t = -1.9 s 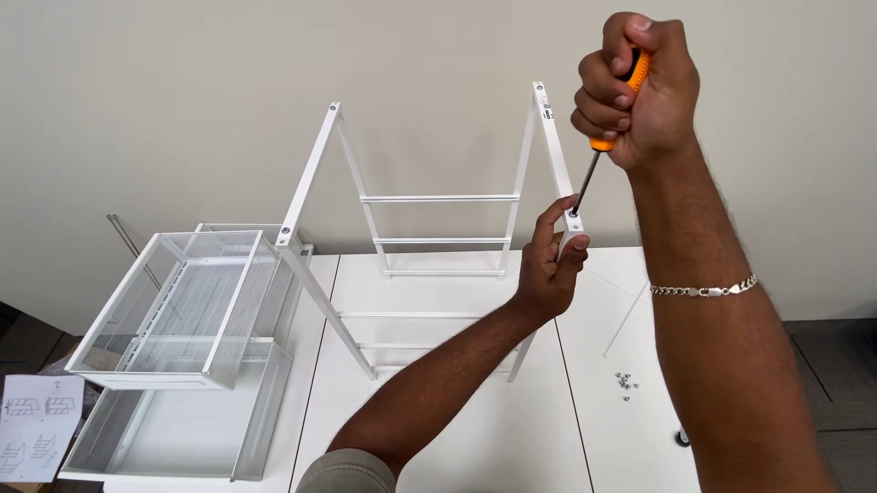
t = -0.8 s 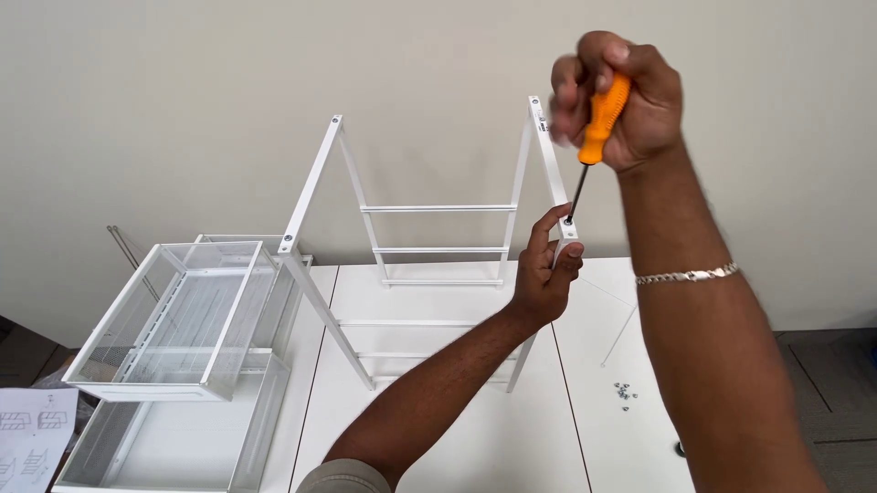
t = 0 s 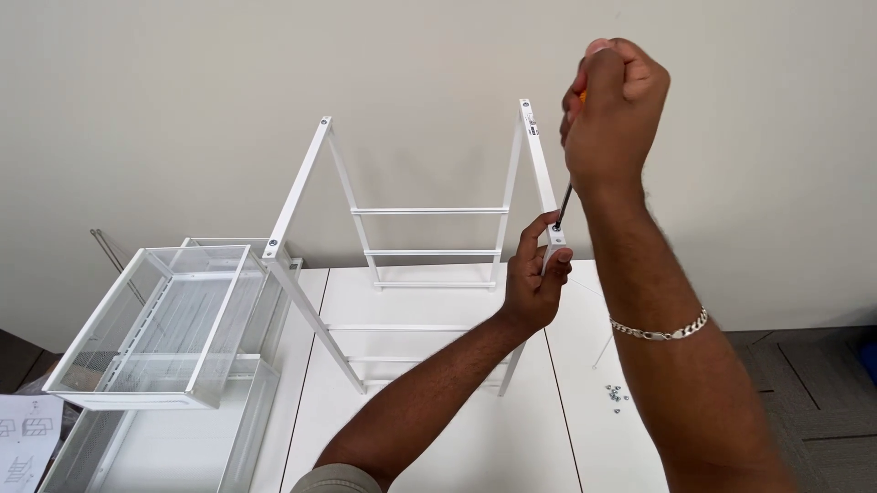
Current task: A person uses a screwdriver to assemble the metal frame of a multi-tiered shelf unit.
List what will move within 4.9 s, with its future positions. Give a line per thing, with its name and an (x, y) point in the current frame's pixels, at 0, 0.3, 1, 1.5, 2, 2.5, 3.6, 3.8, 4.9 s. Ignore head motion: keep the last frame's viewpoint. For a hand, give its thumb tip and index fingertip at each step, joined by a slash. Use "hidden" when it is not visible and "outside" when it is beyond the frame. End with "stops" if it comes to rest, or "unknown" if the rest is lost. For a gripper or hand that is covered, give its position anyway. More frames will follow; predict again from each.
orange-handled screwdriver: (575, 148) (588, 106) (572, 151) (589, 151) (577, 138) (567, 149) (596, 139) (595, 143) (574, 146)
right hand: (594, 67)/(590, 96) (601, 36)/(591, 97) (560, 52)/(579, 96) (599, 46)/(597, 100) (631, 17)/(563, 68) (559, 60)/(576, 96) (636, 36)/(627, 92) (639, 27)/(628, 81) (582, 67)/(581, 103)

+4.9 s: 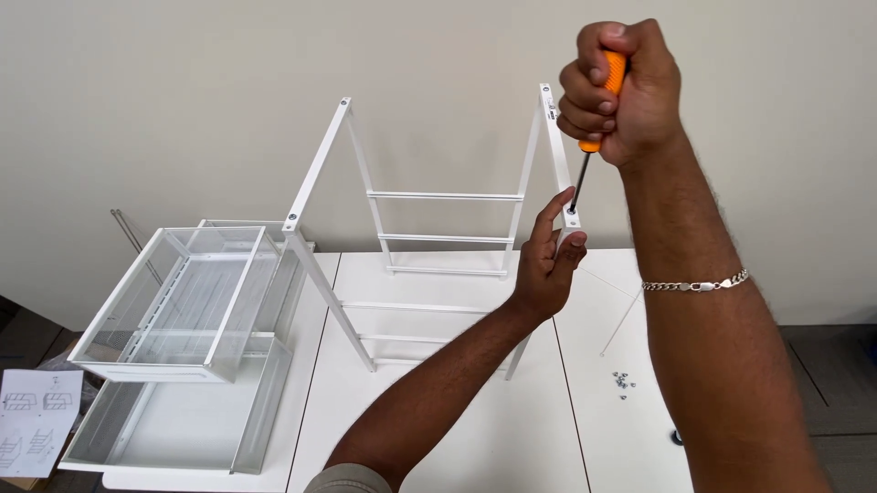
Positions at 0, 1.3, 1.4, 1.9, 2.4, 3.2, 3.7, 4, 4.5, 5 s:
orange-handled screwdriver: (596, 125) (667, 114) (663, 115) (643, 125) (623, 143) (610, 221) (627, 241) (630, 245) (599, 275) (579, 330)
white metal shelf frame: (437, 245) (448, 244) (449, 244) (450, 243) (449, 241) (434, 250) (428, 254) (432, 254) (413, 247) (412, 268)
left hand: (579, 236)/(571, 192) (581, 236)/(579, 210) (583, 234)/(580, 209) (575, 229)/(569, 211) (590, 232)/(561, 207) (441, 334)/(460, 293) (426, 346)/(451, 310) (427, 341)/(452, 308) (298, 284)/(323, 267) (249, 273)/(273, 256)
right hand: (609, 41)/(606, 79) (724, 12)/(695, 47) (717, 13)/(691, 49) (690, 30)/(669, 60) (618, 77)/(614, 80) (592, 159)/(580, 171) (617, 169)/(606, 187) (623, 175)/(610, 191) (601, 196)/(578, 217) (573, 247)/(554, 261)

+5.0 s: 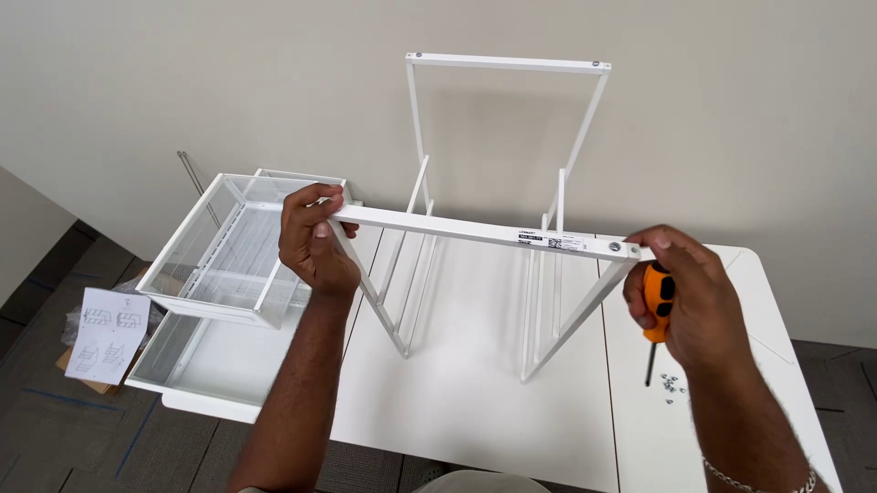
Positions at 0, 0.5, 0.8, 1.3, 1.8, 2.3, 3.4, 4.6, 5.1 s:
orange-handled screwdriver: (656, 323) (769, 121) (694, 138) (658, 157) (668, 148) (774, 139) (747, 259) (732, 130) (710, 130)
white metal shelf frame: (482, 236) (486, 248) (486, 248) (484, 246) (478, 248) (472, 253) (501, 234) (496, 228) (495, 226)
left hand: (318, 223)/(341, 208) (547, 303)/(528, 320) (577, 273)/(570, 248) (583, 258)/(528, 235) (584, 259)/(528, 240) (545, 255)/(505, 242) (319, 77)/(329, 51) (671, 243)/(657, 195) (672, 242)/(656, 198)
right hand: (664, 232)/(636, 246) outside/(853, 17) outside/(740, 52) (676, 20)/(672, 93) (729, 36)/(715, 89) outside/(811, 40) (771, 174)/(733, 186) (772, 19)/(767, 68) (741, 25)/(734, 64)

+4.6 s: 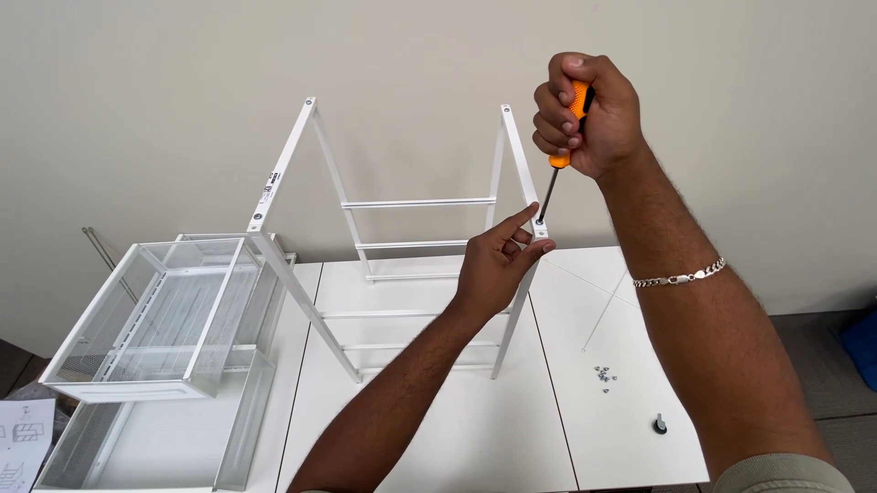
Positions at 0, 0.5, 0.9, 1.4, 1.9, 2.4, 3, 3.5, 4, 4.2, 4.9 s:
orange-handled screwdriver: (565, 147) (550, 148) (556, 148) (563, 146) (619, 234) (568, 333) (544, 351) (559, 369) (571, 384) stops
left hand: (550, 242)/(536, 205) (551, 241)/(536, 207) (550, 242)/(535, 208) (546, 244)/(533, 209) (455, 316)/(453, 287) (327, 339)/(320, 320) (347, 352)/(347, 342) (351, 355)/(350, 351) (350, 357)/(347, 349) (350, 359)/(344, 345) (347, 348)/(340, 338)
right hand: (568, 65)/(575, 100) (551, 70)/(553, 99) (575, 74)/(571, 99) (593, 55)/(580, 91) (604, 168)/(597, 185) (542, 319)/(537, 302) (516, 342)/(515, 340) (570, 362)/(575, 355) (555, 363)/(565, 355) stops

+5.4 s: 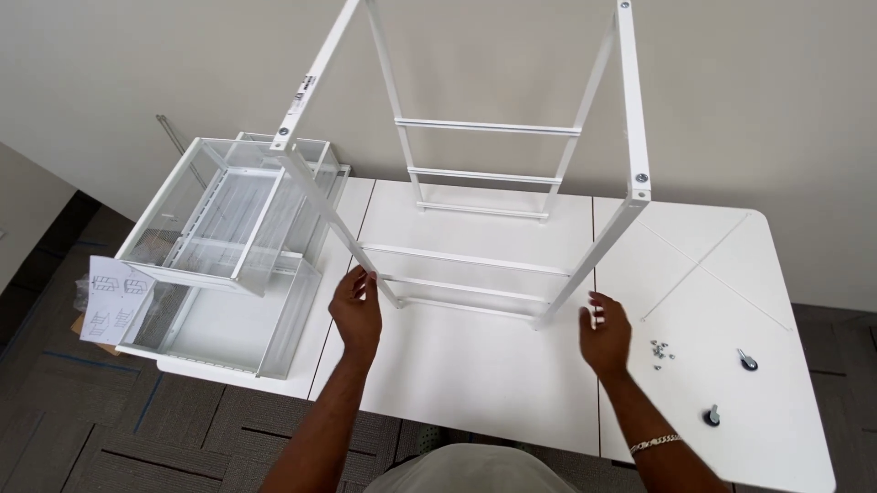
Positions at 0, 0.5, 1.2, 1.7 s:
white metal shelf frame: (471, 199) (437, 196) (422, 190) (422, 190)
left hand: (376, 275)/(368, 266) (344, 238)/(336, 233) (348, 258)/(339, 259) (386, 278)/(347, 268)
right hand: (584, 313)/(594, 296) (518, 309)/(511, 303) (547, 308)/(548, 293) (747, 367)/(763, 363)

